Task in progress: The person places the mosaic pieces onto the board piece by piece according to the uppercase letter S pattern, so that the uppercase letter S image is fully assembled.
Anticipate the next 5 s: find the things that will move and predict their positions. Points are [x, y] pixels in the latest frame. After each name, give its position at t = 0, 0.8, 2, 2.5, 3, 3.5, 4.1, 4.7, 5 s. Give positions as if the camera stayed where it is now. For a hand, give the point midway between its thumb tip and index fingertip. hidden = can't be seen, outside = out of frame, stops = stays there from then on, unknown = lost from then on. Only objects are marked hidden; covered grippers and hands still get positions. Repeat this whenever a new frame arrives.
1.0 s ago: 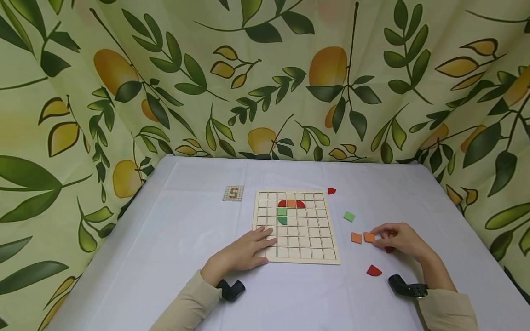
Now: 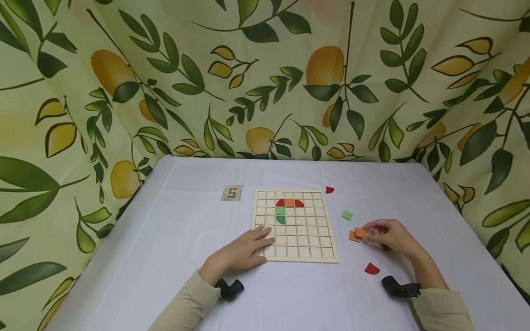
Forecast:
orange square tile: [360, 233] [353, 230] [335, 226] [327, 224] [321, 223] [311, 223] [301, 223] [294, 221] [291, 220]
right hand: [368, 237] [361, 233] [342, 229] [333, 226] [327, 226] [317, 227] [306, 227] [299, 224] [297, 222]

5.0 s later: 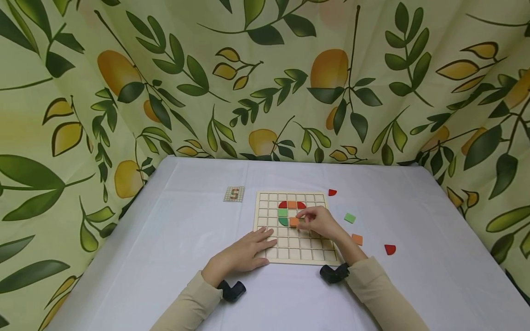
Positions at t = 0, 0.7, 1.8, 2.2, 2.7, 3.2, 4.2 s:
right hand: [300, 224] [298, 223] [299, 223] [305, 226] [314, 226] [324, 222] [353, 227]

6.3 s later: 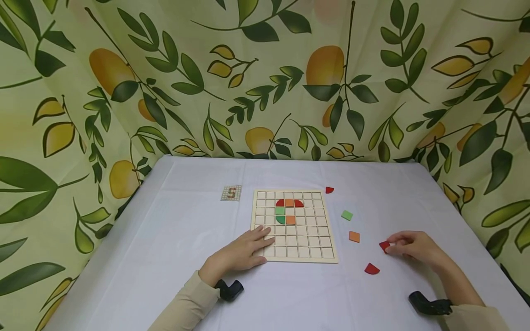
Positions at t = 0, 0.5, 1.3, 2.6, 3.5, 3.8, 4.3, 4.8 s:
red quarter-circle tile: [385, 246] [383, 245] [379, 242] [360, 233] [341, 229] [336, 229] [329, 228] [321, 226]
right hand: [393, 247] [390, 248] [387, 248] [365, 238] [345, 234] [341, 233] [333, 231] [326, 230]

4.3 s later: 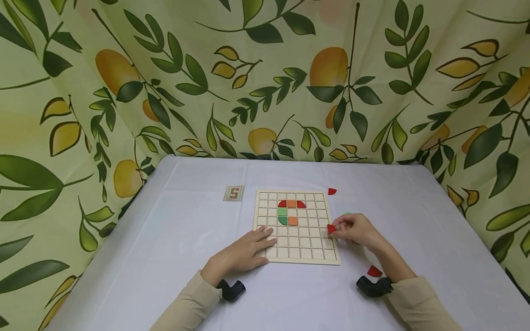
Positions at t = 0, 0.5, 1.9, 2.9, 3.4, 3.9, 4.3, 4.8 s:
red quarter-circle tile: [331, 229] [323, 227] [309, 223] [302, 221] stops
right hand: [336, 233] [328, 232] [313, 227] [306, 224] [305, 224] [306, 225] [309, 223] [317, 222]

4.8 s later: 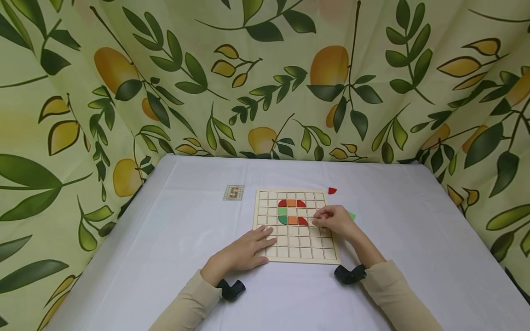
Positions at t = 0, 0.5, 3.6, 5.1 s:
light green square tile: [352, 216] hidden [345, 217] [327, 222]
right hand: [317, 222] [330, 220] [353, 220] [334, 225]

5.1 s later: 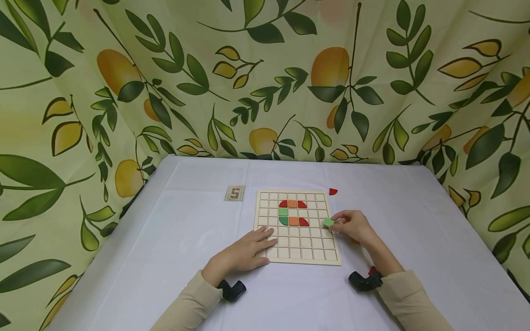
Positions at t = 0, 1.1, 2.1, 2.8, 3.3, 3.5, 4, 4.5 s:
light green square tile: [328, 222] [316, 228] [308, 230] stops
right hand: [335, 226] [321, 232] [313, 234] [310, 234] [310, 234] [312, 231] [325, 216] [335, 203]

